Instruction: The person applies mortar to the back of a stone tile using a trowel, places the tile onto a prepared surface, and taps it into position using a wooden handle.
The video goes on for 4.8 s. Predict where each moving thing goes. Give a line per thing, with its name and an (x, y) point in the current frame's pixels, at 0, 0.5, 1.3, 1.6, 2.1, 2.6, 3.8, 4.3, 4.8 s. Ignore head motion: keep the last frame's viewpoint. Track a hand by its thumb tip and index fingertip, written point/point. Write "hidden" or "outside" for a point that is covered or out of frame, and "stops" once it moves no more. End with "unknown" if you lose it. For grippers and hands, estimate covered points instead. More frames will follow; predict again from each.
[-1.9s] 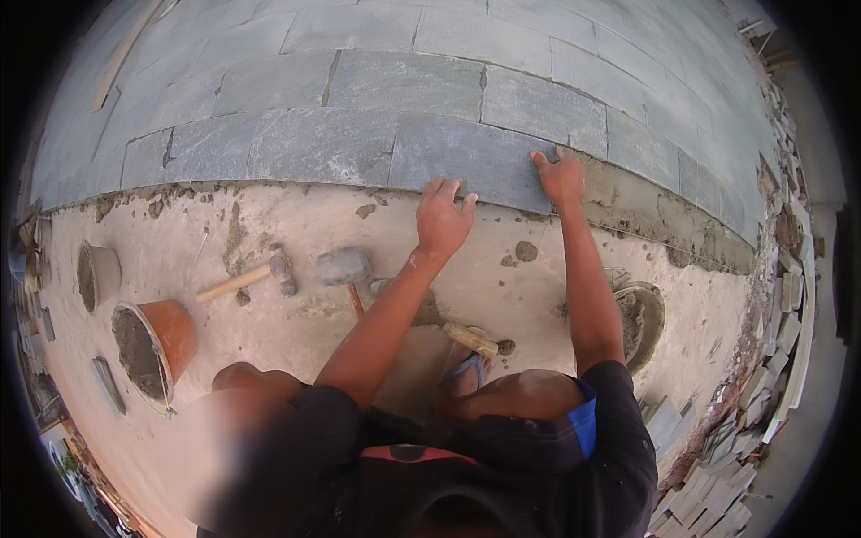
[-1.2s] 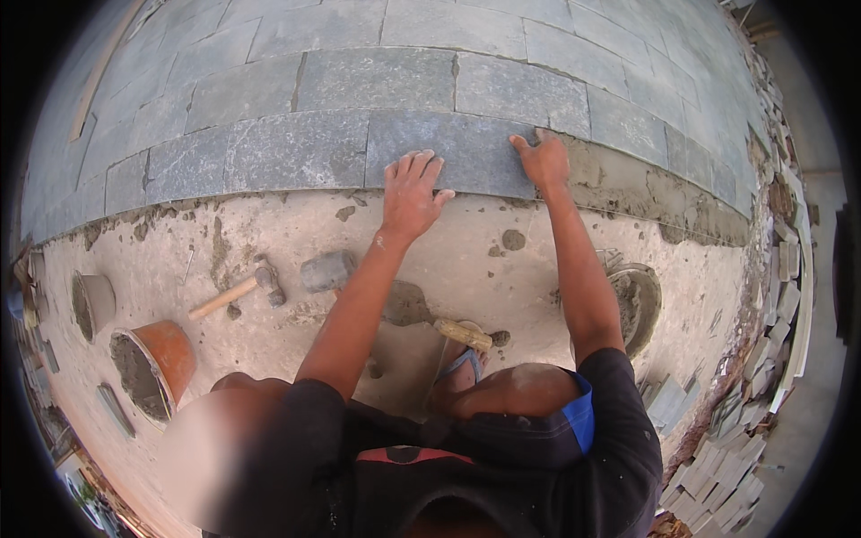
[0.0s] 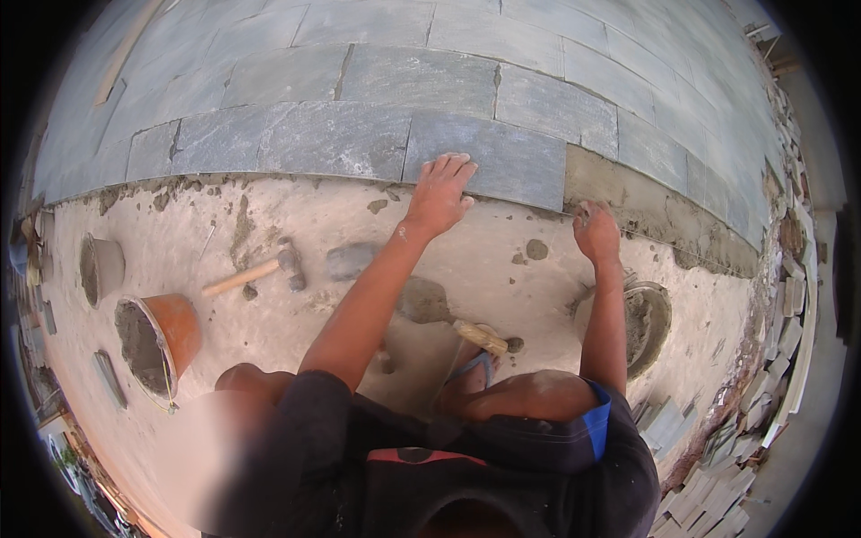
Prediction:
hammer with light wooden handle: (256, 273) (256, 273) (256, 273) (256, 273) (256, 273) (252, 262) (627, 251) (620, 248) (616, 245)
left hand: (471, 200)/(473, 165) (463, 196)/(468, 165) (448, 194)/(455, 162) (310, 219)/(296, 185) (258, 283)/(252, 267) (251, 279)/(242, 258) unknown
right hand: (579, 218)/(585, 203) (574, 226)/(586, 209) (559, 241)/(573, 225) (517, 317)/(532, 305) (471, 383)/(507, 349) (494, 309)/(496, 293) (625, 285)/(641, 284) (622, 273)/(636, 272) (619, 272)/(634, 270)

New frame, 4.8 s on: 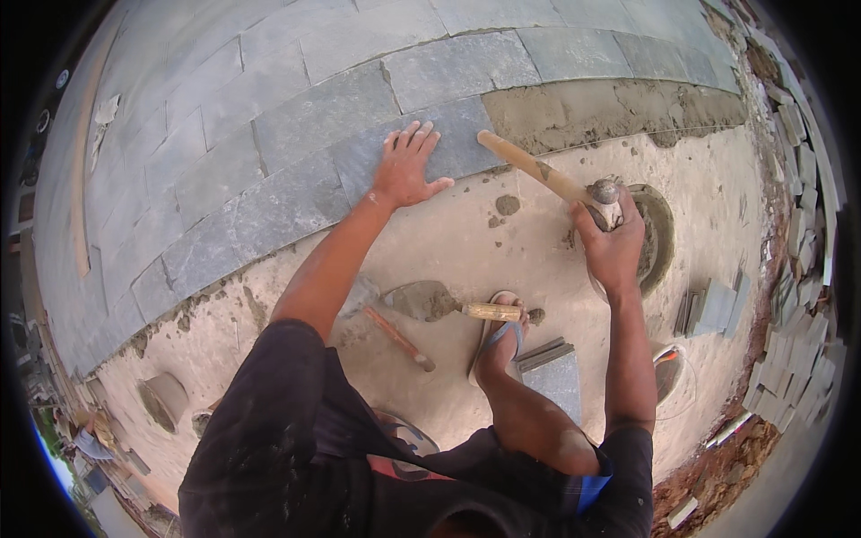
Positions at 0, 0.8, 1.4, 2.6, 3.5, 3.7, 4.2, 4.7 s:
hammer with light wooden handle: (560, 183) (542, 159) (532, 141) (379, 151) (400, 144) (404, 143) (400, 145) (537, 148)
left hand: (451, 181)/(436, 134) (448, 147)/(412, 109) (448, 149)/(413, 110) (451, 154)/(416, 111) (453, 153)/(419, 110) (453, 154)/(418, 111) (451, 154)/(419, 111) (446, 162)/(411, 115)
right hand: (577, 205)/(594, 194) (559, 173)/(589, 163) (553, 155)/(582, 148) (396, 167)/(432, 136) (420, 157)/(447, 142) (420, 158)/(448, 141) (417, 164)/(445, 142) (574, 163)/(585, 157)

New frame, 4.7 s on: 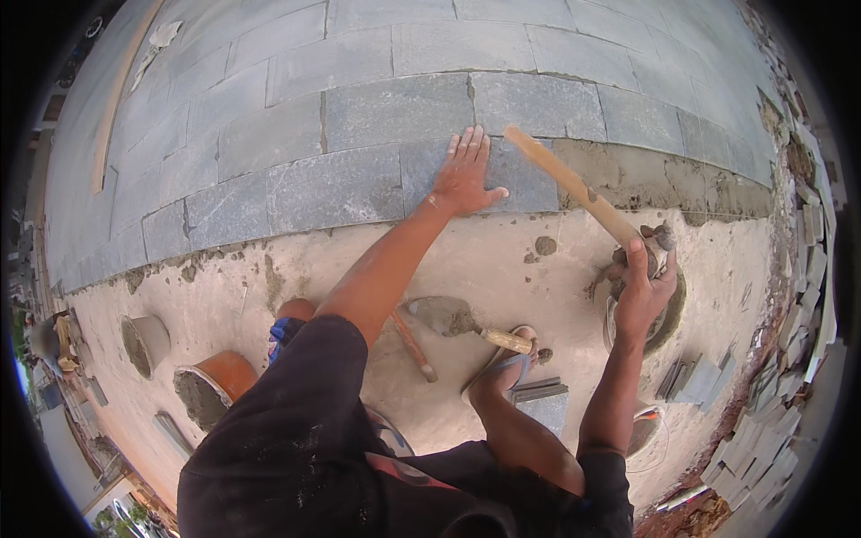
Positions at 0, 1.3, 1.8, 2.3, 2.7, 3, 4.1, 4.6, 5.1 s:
hammer with light wooden handle: (601, 210) (555, 294) (545, 299) (534, 298) (532, 303) (544, 279) (522, 238) (521, 237) (508, 236)
left hand: (504, 191)/(484, 136) (400, 220)/(402, 154) (390, 221)/(398, 171) (395, 219)/(401, 171) (404, 222)/(405, 183) (408, 219)/(408, 186) (408, 219)/(409, 187) (412, 210)/(405, 172) (408, 210)/(410, 166)
right hand: (634, 236)/(642, 231) (597, 323)/(598, 321) (587, 323)/(589, 325) (577, 317)/(572, 323) (571, 324)/(570, 328) (585, 311)/(591, 308) (538, 269)/(558, 257) (537, 266)/(553, 256) (530, 268)/(550, 256)

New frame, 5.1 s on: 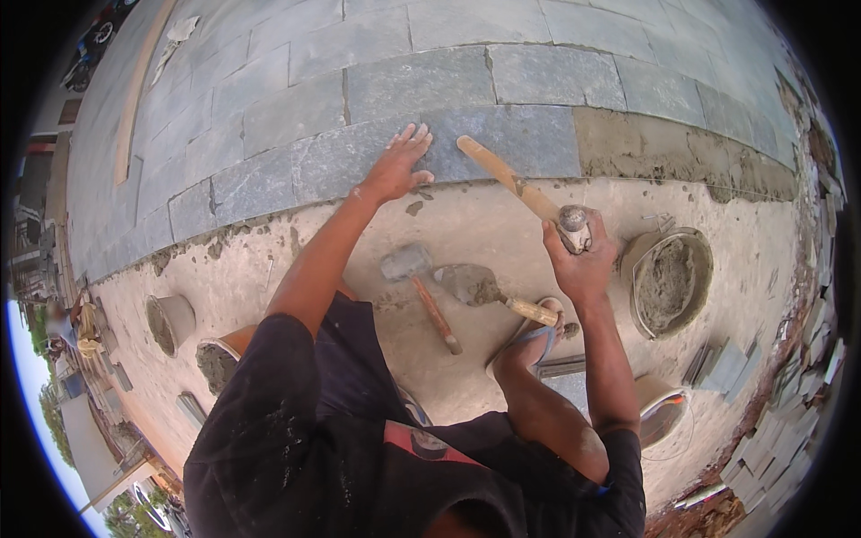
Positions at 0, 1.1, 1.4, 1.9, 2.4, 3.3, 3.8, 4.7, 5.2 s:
hammer with light wooden handle: (529, 194) (536, 175) (573, 179) (603, 172) (602, 185) (574, 189) (560, 178) (557, 177) (599, 182)
left hand: (431, 178)/(431, 136) (456, 184)/(437, 128) (497, 187)/(480, 116) unknown
right hand: (552, 226)/(572, 214) (553, 207)/(573, 197) (590, 215)/(609, 208) (619, 207)/(632, 204) (622, 217)/(632, 216) (592, 222)/(604, 218) (576, 208)/(593, 202) (572, 206)/(591, 199) (613, 221)/(627, 218)

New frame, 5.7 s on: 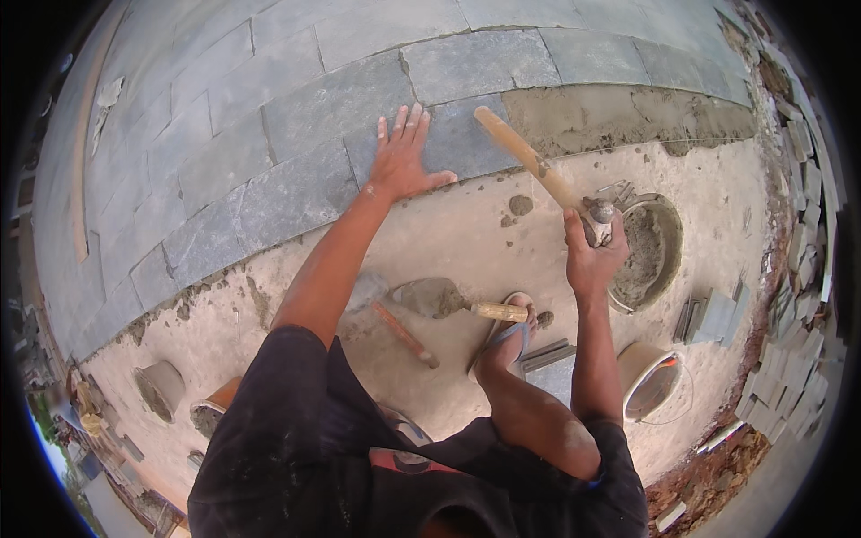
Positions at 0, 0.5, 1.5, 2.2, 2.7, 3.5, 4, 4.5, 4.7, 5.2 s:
hammer with light wooden handle: (549, 178) (545, 197) (547, 223) (552, 211) (559, 197) (501, 166) (494, 148) (491, 147) (491, 168) (475, 196)
right hand: (567, 213)/(581, 208) (569, 233)/(583, 225) (567, 265)/(583, 253) (571, 249)/(587, 240) (574, 234)/(589, 226) (525, 198)/(543, 183) (513, 181)/(530, 165) (510, 173)/(526, 158) (514, 199)/(529, 184) (499, 231)/(515, 213)

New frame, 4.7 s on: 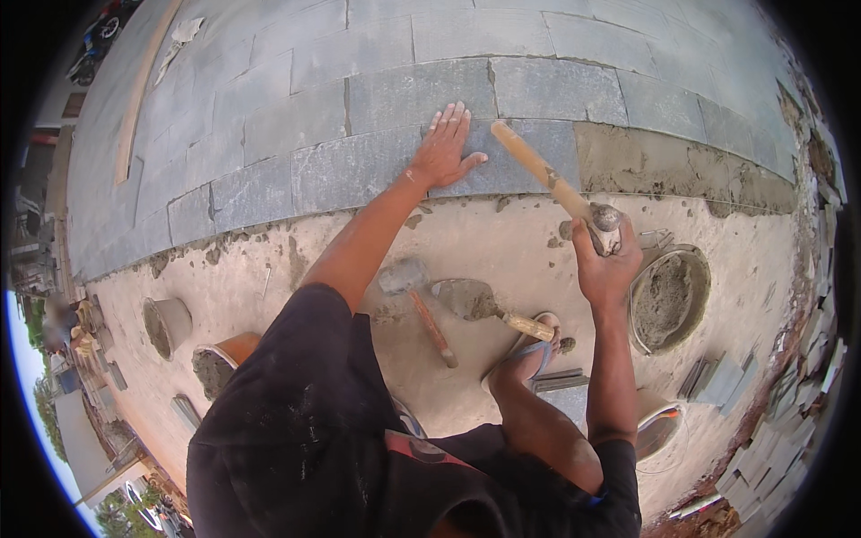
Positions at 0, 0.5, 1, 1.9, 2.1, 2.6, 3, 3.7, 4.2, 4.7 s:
hammer with light wooden handle: (560, 188) (538, 211) (547, 293) (537, 277) stops
small metal nail: hidden hidden hidden hidden hidden (534, 228) (407, 214) (342, 213) (347, 211) (354, 215)
left hand: (485, 157)/(463, 112) (443, 144)/(430, 112) (465, 165)/(460, 133) (513, 256)/(509, 239) (513, 239)/(506, 222) (522, 245)/(521, 222) (413, 212)/(412, 212) (355, 203)/(353, 206) (355, 201)/(354, 205) (360, 208)/(354, 208)
right hand: (576, 220)/(591, 211) (555, 248)/(571, 234) (579, 308)/(581, 304) (628, 228)/(634, 233) (630, 224)/(634, 228) (549, 227)/(549, 231) (510, 248)/(513, 246) (539, 256)/(529, 266) (469, 249)/(474, 241) (404, 198)/(406, 181)

